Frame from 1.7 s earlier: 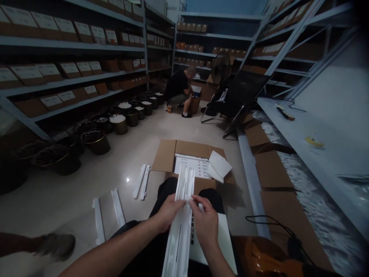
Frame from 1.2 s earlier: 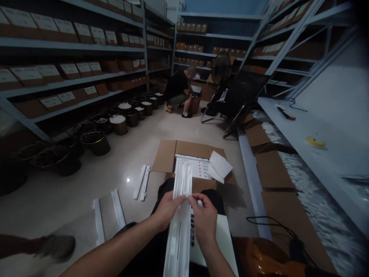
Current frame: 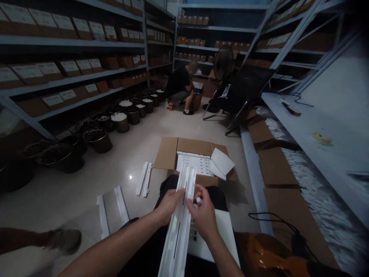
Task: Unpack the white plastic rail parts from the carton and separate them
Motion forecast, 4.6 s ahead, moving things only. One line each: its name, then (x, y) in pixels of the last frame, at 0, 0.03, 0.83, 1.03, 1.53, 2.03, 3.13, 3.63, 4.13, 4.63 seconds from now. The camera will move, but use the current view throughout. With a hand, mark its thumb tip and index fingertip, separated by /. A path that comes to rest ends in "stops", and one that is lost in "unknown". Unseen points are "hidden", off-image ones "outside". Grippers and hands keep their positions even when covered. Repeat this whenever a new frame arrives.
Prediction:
long white plastic rail: (180, 222) (180, 222) (179, 222) (184, 220) (186, 194) (188, 198) (189, 197) (190, 196) stops
small white plastic clip: (198, 200) (197, 200) (192, 224) (196, 218) (206, 201) (208, 201) (218, 213) (209, 204) (195, 202) (195, 202)
left hand: (186, 189)/(189, 195) (185, 189)/(189, 195) (182, 189)/(184, 195) (189, 197)/(192, 200) (190, 207)/(192, 196) (191, 210)/(195, 198) stops
right hand: (191, 198)/(196, 186) (190, 199)/(195, 185) (189, 207)/(187, 207) (193, 200)/(192, 202) (211, 205)/(206, 193) (210, 205)/(206, 193) (217, 214)/(216, 211) (207, 204)/(203, 201) (197, 203)/(195, 202) (197, 203)/(194, 201)

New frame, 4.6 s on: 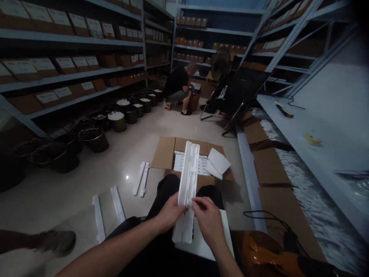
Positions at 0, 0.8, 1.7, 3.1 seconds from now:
left hand: (189, 208)/(191, 198) (190, 204)/(190, 198) (190, 201)/(188, 197) (186, 200)/(190, 198)

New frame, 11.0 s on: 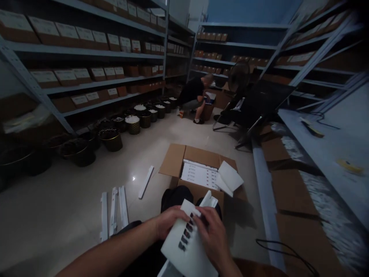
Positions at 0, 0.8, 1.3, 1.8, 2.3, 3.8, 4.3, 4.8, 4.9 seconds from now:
long white plastic rail: (187, 235) (187, 235) (187, 235) (187, 235) (187, 235) (187, 196) (180, 196) (181, 202) (182, 202)
white foam sheet with small dark parts: (189, 240) (194, 233) (202, 242) (204, 233) (204, 229) hidden hidden hidden hidden
small white plastic clip: hidden hidden hidden hidden hidden hidden hidden (202, 234) (205, 224)
left hand: (188, 220)/(194, 216) (188, 211)/(192, 213) (185, 252)/(195, 222) (190, 236)/(195, 217) (190, 230)/(194, 215) (189, 190)/(191, 182) (187, 185)/(189, 181) (191, 197)/(191, 190) (191, 196)/(191, 190)
right hand: (197, 217)/(195, 210) (200, 238)/(199, 232) (198, 234)/(197, 231) (199, 249)/(201, 242) (193, 239)/(193, 234) unknown

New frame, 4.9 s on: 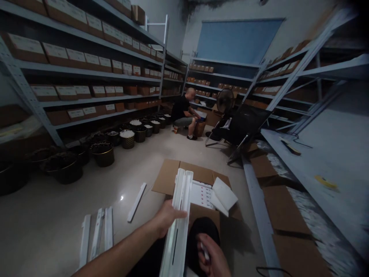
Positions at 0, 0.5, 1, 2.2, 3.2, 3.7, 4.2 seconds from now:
long white plastic rail: (179, 222) (173, 209) (178, 220) (181, 228) (183, 233) stops
small white plastic clip: (203, 248) (206, 237) (210, 226) (189, 212) stops
small white plastic clip: (206, 256) (210, 248) (214, 239) (200, 226) stops
left hand: (188, 214)/(187, 208) (180, 202)/(182, 199) (180, 218)/(186, 213) (187, 217)/(191, 209) (186, 220)/(191, 212) (187, 211)/(190, 211) (188, 211)/(191, 210)

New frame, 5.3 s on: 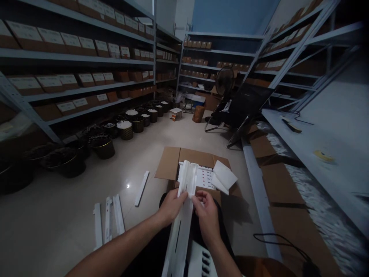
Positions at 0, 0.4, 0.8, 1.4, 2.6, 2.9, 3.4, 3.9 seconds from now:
long white plastic rail: (182, 218) (181, 220) (181, 222) (181, 224) (194, 222) (187, 207) (185, 202) (185, 204)
small white plastic clip: hidden hidden hidden hidden hidden (212, 204) (216, 212) (215, 210)
left hand: (188, 192)/(192, 196) (187, 189)/(193, 197) (186, 190)/(192, 198) (188, 197)/(191, 200) (194, 229)/(201, 211) (189, 218)/(194, 200) (186, 214)/(192, 201) (186, 214)/(193, 202)

